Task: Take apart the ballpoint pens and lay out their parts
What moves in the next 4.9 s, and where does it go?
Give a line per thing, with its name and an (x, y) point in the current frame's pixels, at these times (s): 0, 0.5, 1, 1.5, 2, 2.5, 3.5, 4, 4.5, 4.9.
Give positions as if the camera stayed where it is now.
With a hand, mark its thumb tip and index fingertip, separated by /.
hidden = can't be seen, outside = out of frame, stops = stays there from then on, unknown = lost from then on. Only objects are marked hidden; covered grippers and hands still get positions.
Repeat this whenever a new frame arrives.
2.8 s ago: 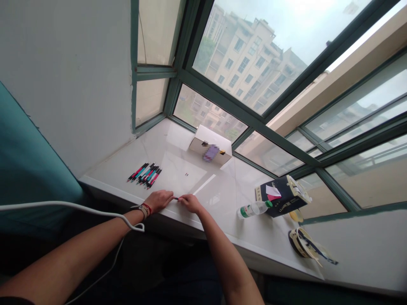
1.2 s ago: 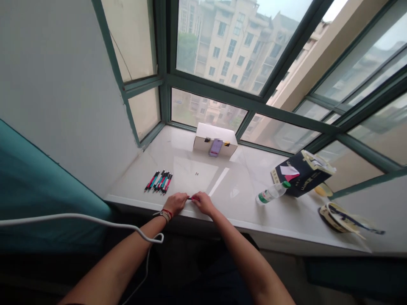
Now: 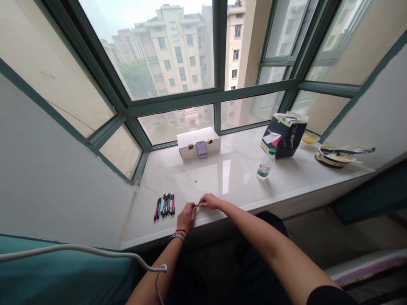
red pen barrel with black end: (198, 205) (199, 207) (201, 207) (201, 207) (201, 208) (201, 207) (217, 197) (221, 196) stops
right hand: (200, 206)/(198, 206) (200, 208)/(199, 208) (203, 208)/(202, 207) (203, 208)/(202, 207) (203, 208)/(202, 208) (204, 207)/(202, 207) (215, 197)/(214, 199) (202, 208)/(200, 206) (203, 207)/(203, 209) (203, 208)/(203, 211)

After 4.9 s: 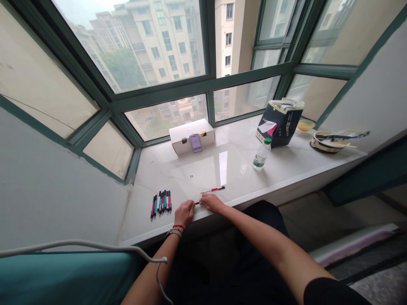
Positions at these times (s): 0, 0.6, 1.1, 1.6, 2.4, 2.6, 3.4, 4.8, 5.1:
black pen front section: (197, 203) (198, 200) (204, 193) (197, 174) (194, 176) stops
black rubber pen grip: (194, 204) (193, 202) (190, 201) (191, 200) (190, 200) (191, 200) (192, 197) (194, 176) (194, 176)
right hand: (200, 202)/(201, 205) (204, 201)/(202, 202) (207, 195)/(204, 194) (201, 174)/(200, 175) (197, 178)/(197, 179) (197, 179)/(196, 179) (193, 198)/(191, 197) (205, 193)/(203, 192) (200, 194)/(201, 193)

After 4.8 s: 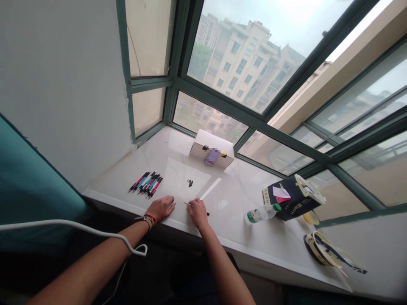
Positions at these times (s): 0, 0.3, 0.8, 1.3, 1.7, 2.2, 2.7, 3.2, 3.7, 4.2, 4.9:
thin pen ink refill: (188, 204) (187, 204) (186, 197) (184, 192) (182, 194) (184, 192) (184, 192) (184, 192) (184, 192) (184, 194) (194, 185)
left hand: (175, 203)/(173, 204) (175, 204)/(173, 204) (176, 205)/(174, 206) (176, 208)/(182, 202) (177, 211)/(184, 203) stops
right hand: (190, 206)/(189, 204) (186, 203)/(186, 203) (186, 196)/(185, 196) (186, 187)/(185, 186) (185, 186)/(187, 186) (197, 182)/(198, 183) (199, 184)/(198, 185) (196, 183)/(196, 184) (195, 183)/(193, 185) (182, 197)/(185, 199) (195, 184)/(196, 182)

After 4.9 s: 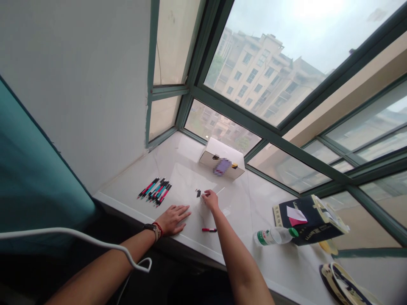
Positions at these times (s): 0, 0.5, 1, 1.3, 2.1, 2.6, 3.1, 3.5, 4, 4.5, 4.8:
red pen barrel with black end: (209, 230) (209, 230) (211, 224) (211, 212) (194, 226) (197, 227) (197, 227) (198, 222) (199, 221) stops
left hand: (185, 225)/(192, 214) (185, 224)/(191, 213) (184, 223)/(190, 214) (184, 223)/(191, 212) (184, 218)/(187, 214) (185, 218)/(186, 215) (184, 219)/(184, 217) (182, 216)/(183, 215) stops
right hand: (204, 195)/(205, 192) (210, 209)/(209, 207) (209, 225)/(209, 223) (208, 211)/(210, 212) (195, 215)/(195, 215) (196, 213)/(193, 216) (196, 214)/(193, 216) (198, 214)/(197, 215) (210, 203)/(210, 202) (207, 194)/(205, 193) (207, 198)/(207, 196)

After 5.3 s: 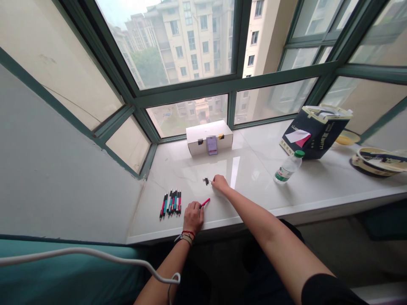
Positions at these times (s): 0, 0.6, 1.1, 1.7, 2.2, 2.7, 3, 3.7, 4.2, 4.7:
red pen barrel with black end: (205, 203) (205, 203) (205, 203) (205, 202) (205, 202) (205, 203) (205, 202) (215, 203) (221, 212) (219, 210)
left hand: (202, 208)/(203, 208) (202, 208)/(203, 208) (202, 208)/(203, 208) (202, 208)/(202, 208) (201, 207)/(202, 208) (201, 207)/(202, 207) (201, 207)/(202, 208) (210, 206)/(211, 203) (221, 212)/(221, 211) (218, 210)/(216, 217)
right hand: (213, 183)/(213, 183) (214, 187)/(215, 186) (214, 181)/(214, 180) (211, 182)/(211, 181) (214, 180)/(215, 178) (211, 180)/(211, 181) (213, 181)/(211, 180) (221, 199)/(220, 207) (221, 209)/(221, 216) (221, 211)/(220, 213)

